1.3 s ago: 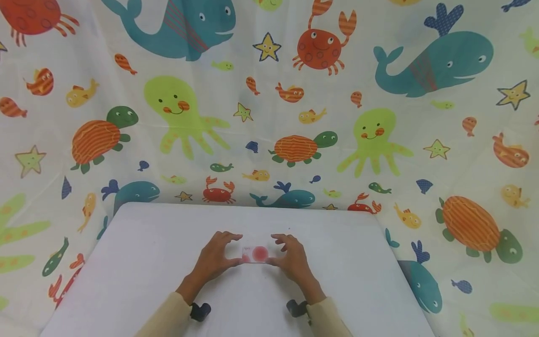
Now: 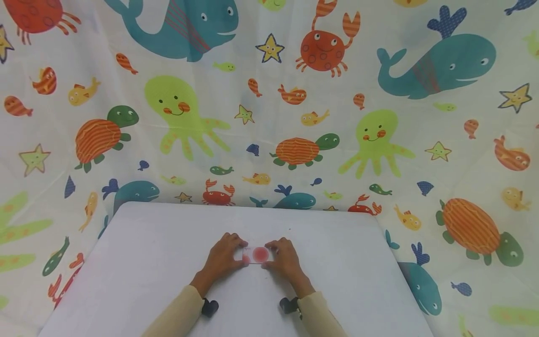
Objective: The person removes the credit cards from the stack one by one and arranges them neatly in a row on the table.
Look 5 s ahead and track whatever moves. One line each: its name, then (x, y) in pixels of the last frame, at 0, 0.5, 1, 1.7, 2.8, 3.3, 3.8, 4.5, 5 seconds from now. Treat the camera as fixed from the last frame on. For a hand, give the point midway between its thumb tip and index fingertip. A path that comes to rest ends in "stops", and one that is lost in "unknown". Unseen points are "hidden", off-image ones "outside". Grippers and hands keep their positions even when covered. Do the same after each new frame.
white card with red circle: (256, 256) (256, 255) (255, 253) (249, 256) (234, 259) (227, 261) (222, 262) (214, 264) (208, 266)
left hand: (243, 254) (243, 255) (241, 253) (236, 255) (219, 260) (212, 261) (205, 263) (198, 264) (191, 267)
right hand: (259, 256) (259, 256) (257, 253) (253, 256) (237, 259) (231, 260) (226, 260) (217, 262) (211, 264)

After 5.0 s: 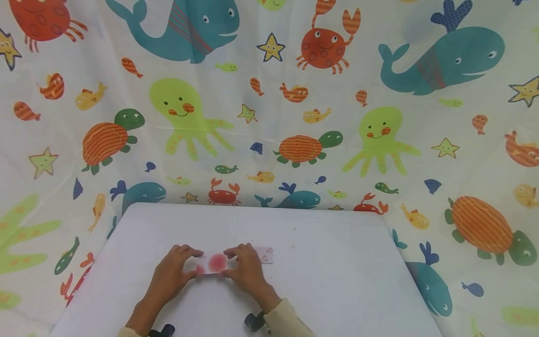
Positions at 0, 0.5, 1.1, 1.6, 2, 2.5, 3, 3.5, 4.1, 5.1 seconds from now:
white card with red circle: (212, 264) (208, 266) (203, 270) (196, 272) (194, 272) (191, 275) (189, 279) (188, 281) stops
left hand: (196, 265) (191, 268) (184, 271) (179, 272) (176, 273) (172, 277) (170, 280) stops
right hand: (215, 262) (210, 265) (204, 268) (198, 269) (195, 271) (192, 274) (190, 277) stops

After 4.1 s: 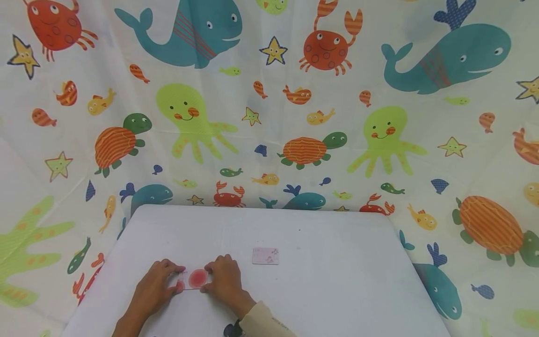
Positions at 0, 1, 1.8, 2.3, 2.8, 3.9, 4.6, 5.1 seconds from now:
left hand: (178, 282) (178, 282) (186, 275) (196, 269) (206, 264) (227, 258) (237, 257) (243, 256)
right hand: (196, 279) (196, 279) (207, 271) (218, 267) (227, 264) (246, 259) (255, 258) (261, 258)

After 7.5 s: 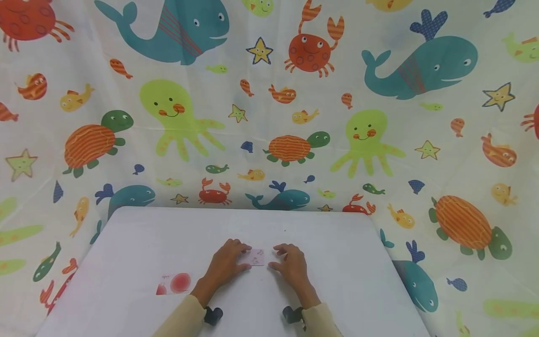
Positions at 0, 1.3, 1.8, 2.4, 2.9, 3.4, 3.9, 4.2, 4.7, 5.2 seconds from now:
pale pink patterned card: (252, 257) (253, 252) (252, 243) (251, 240) (250, 242) (250, 249) (251, 259) (249, 263) (245, 265) (240, 270)
left hand: (246, 259) (241, 253) (240, 245) (239, 242) (238, 243) (237, 251) (237, 261) (235, 265) (231, 268) (226, 272)
right hand: (267, 256) (260, 252) (256, 244) (254, 241) (254, 243) (254, 251) (255, 260) (252, 263) (249, 267) (245, 270)

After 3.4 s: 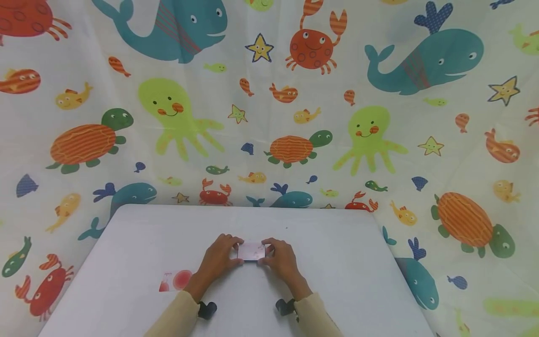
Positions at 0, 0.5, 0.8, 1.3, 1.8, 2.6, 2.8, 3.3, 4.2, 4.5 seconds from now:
pale pink patterned card: (252, 251) (253, 261) (251, 265) (247, 268) (242, 272) (236, 276) (234, 278) (230, 283) (222, 288) (221, 288)
left hand: (238, 253) (238, 264) (236, 267) (232, 270) (227, 275) (221, 279) (220, 280) (215, 285) (207, 290) (206, 290)
right hand: (255, 252) (256, 262) (254, 265) (251, 269) (246, 272) (240, 277) (239, 279) (236, 284) (228, 289) (227, 289)

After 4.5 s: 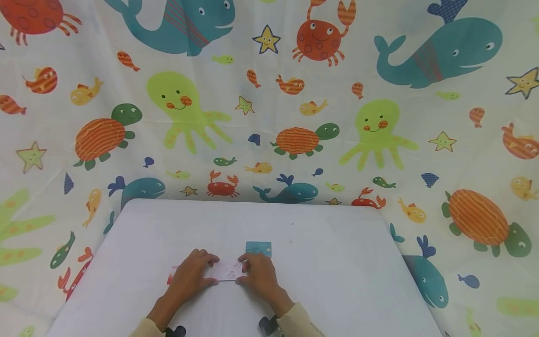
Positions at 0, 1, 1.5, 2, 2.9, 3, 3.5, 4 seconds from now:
left hand: (213, 272) (209, 268) (208, 268) (208, 268) (219, 259) (221, 257) (231, 251) (237, 247)
right hand: (232, 272) (228, 268) (228, 269) (228, 268) (241, 257) (242, 256) (252, 249) (258, 246)

